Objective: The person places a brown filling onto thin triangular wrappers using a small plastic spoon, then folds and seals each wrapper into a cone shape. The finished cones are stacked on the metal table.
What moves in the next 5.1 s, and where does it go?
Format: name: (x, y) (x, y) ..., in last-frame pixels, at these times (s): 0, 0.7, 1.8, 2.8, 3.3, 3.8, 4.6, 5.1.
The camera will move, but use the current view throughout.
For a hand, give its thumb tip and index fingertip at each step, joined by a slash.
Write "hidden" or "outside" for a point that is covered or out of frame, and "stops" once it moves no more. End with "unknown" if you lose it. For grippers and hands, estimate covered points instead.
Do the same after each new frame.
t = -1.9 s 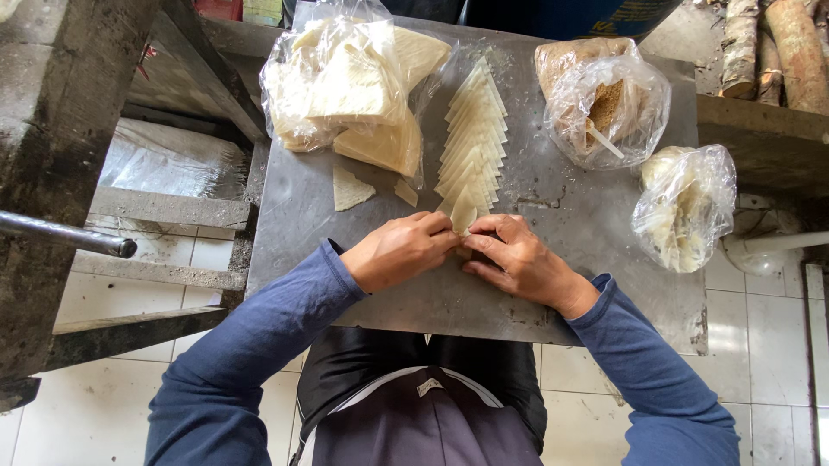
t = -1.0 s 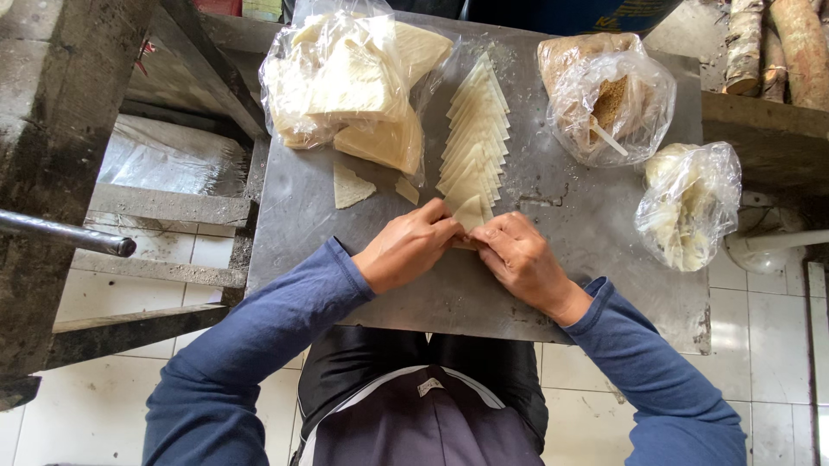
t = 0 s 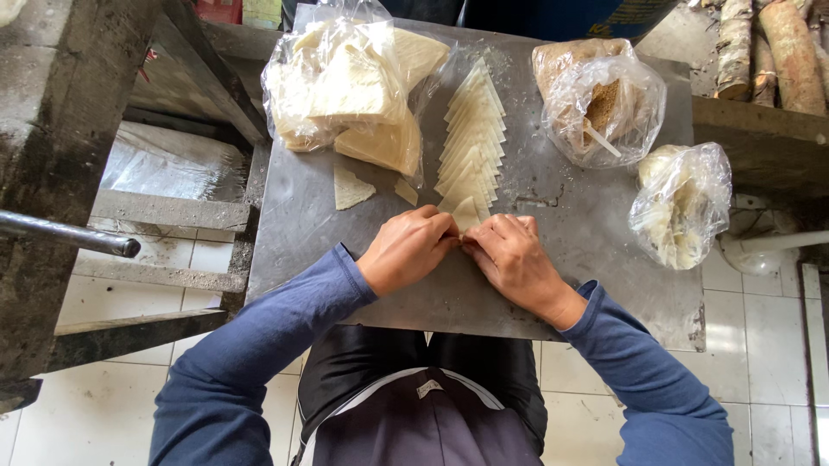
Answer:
thin triangular wrapper with brown filling: (462, 233) (460, 231) (459, 228) (462, 209) (472, 197) (729, 329) hidden hidden
left hand: (451, 243)/(448, 234) (450, 238)/(447, 228) (448, 228)/(450, 219) (437, 220)/(454, 197) (440, 221)/(451, 183) (446, 224)/(449, 200) (447, 229)/(433, 221) (450, 225)/(439, 215)
right hand: (467, 250)/(466, 237) (471, 244)/(469, 230) (471, 230)/(468, 214) (470, 226)/(472, 194) (479, 204)/(479, 190) (729, 337)/(725, 335) (733, 333)/(734, 332) (607, 169)/(620, 152)

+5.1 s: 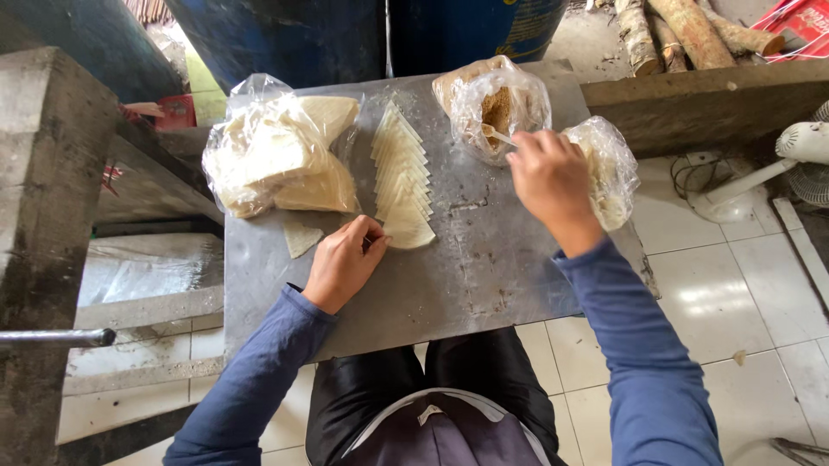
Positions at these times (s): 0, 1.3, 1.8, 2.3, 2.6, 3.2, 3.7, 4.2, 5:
small white plastic spoon: (500, 136) (505, 127) (510, 122) (421, 220) (397, 234) (389, 243) (502, 127) (492, 128) (492, 128)
thin triangular wrapper: (408, 230) (405, 239) (404, 242) (401, 242) (402, 245) (398, 242) (399, 241) (399, 243) (407, 250)
left hand: (388, 241)/(376, 235) (382, 245)/(373, 235) (380, 248)/(371, 238) (375, 248)/(366, 236) (373, 249)/(366, 236) (370, 249)/(364, 234) (368, 248)/(364, 235) (370, 248)/(365, 235) (384, 252)/(379, 242)
right hand: (511, 154)/(517, 137) (511, 135)/(508, 127) (527, 128)/(519, 125) (444, 215)/(435, 213) (430, 233)/(416, 227) (427, 249)/(408, 240) (524, 132)/(524, 128) (425, 255)/(415, 243) (431, 253)/(414, 242)

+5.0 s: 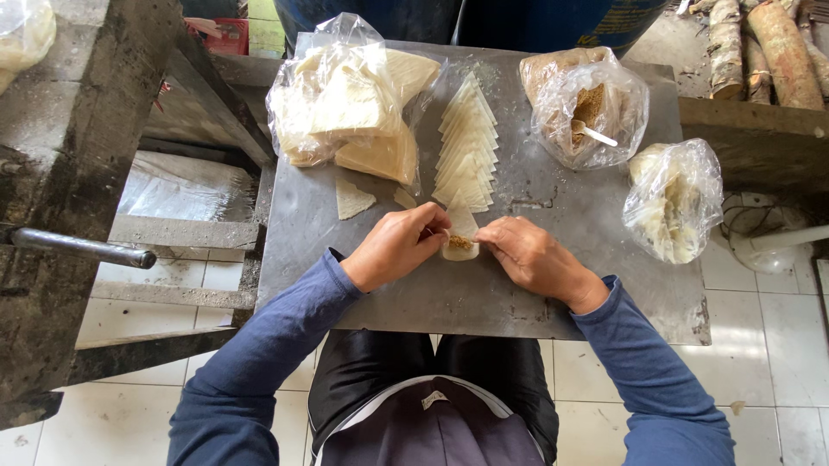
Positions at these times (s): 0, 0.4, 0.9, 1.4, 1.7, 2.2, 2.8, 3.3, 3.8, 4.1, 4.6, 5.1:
thin triangular wrapper: (460, 238) (458, 236) (458, 227) (458, 225) (459, 225) (461, 228) (461, 226) (459, 230) (462, 227) (462, 224) stops
left hand: (444, 237)/(441, 225) (448, 248)/(449, 232) (448, 258)/(455, 242) (445, 256)/(451, 245) (449, 258)/(453, 240) (448, 238)/(453, 225) (450, 246)/(448, 238) (452, 237)/(445, 227) (457, 231)/(446, 223) (452, 227)/(447, 218) stops
right hand: (490, 248)/(477, 234) (475, 249)/(469, 233) (471, 255)/(466, 241) (467, 265)/(464, 240) (470, 252)/(466, 241) (470, 240)/(467, 224) (464, 246)/(463, 237) (466, 245)/(467, 231) (470, 236)/(471, 225) (471, 237)/(470, 225) (476, 231)/(474, 219) (477, 228)/(475, 217)

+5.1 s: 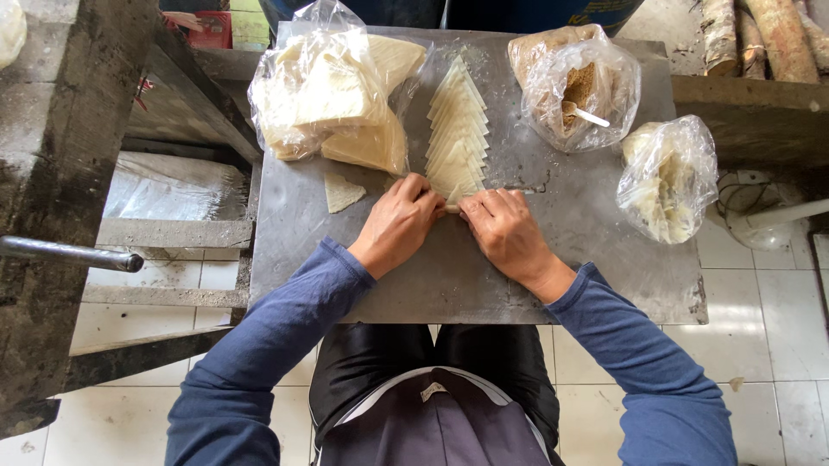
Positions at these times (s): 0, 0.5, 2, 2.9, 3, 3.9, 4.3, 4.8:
thin triangular wrapper: (451, 208) (451, 226) hidden hidden hidden hidden hidden hidden
thin triangular wrapper: hidden (456, 181) (456, 181) (456, 181) (456, 181) (492, 134) (444, 178) (447, 181)
thin triangular wrapper: hidden hidden hidden hidden hidden (489, 137) (445, 186) (452, 194)
left hand: (439, 213)/(437, 205) (435, 228)/(436, 219) (436, 203)/(433, 193) (432, 191)/(427, 186) (433, 191)/(428, 186) (430, 195)/(431, 181) (430, 192)/(430, 175) (432, 199)/(434, 186)
right hand: (466, 217)/(463, 205) (456, 254)/(462, 209) (594, 302)/(609, 310) (538, 240)/(548, 216) (472, 233)/(473, 203) (512, 126)/(509, 130) (455, 182)/(452, 171) (455, 183)/(452, 173)

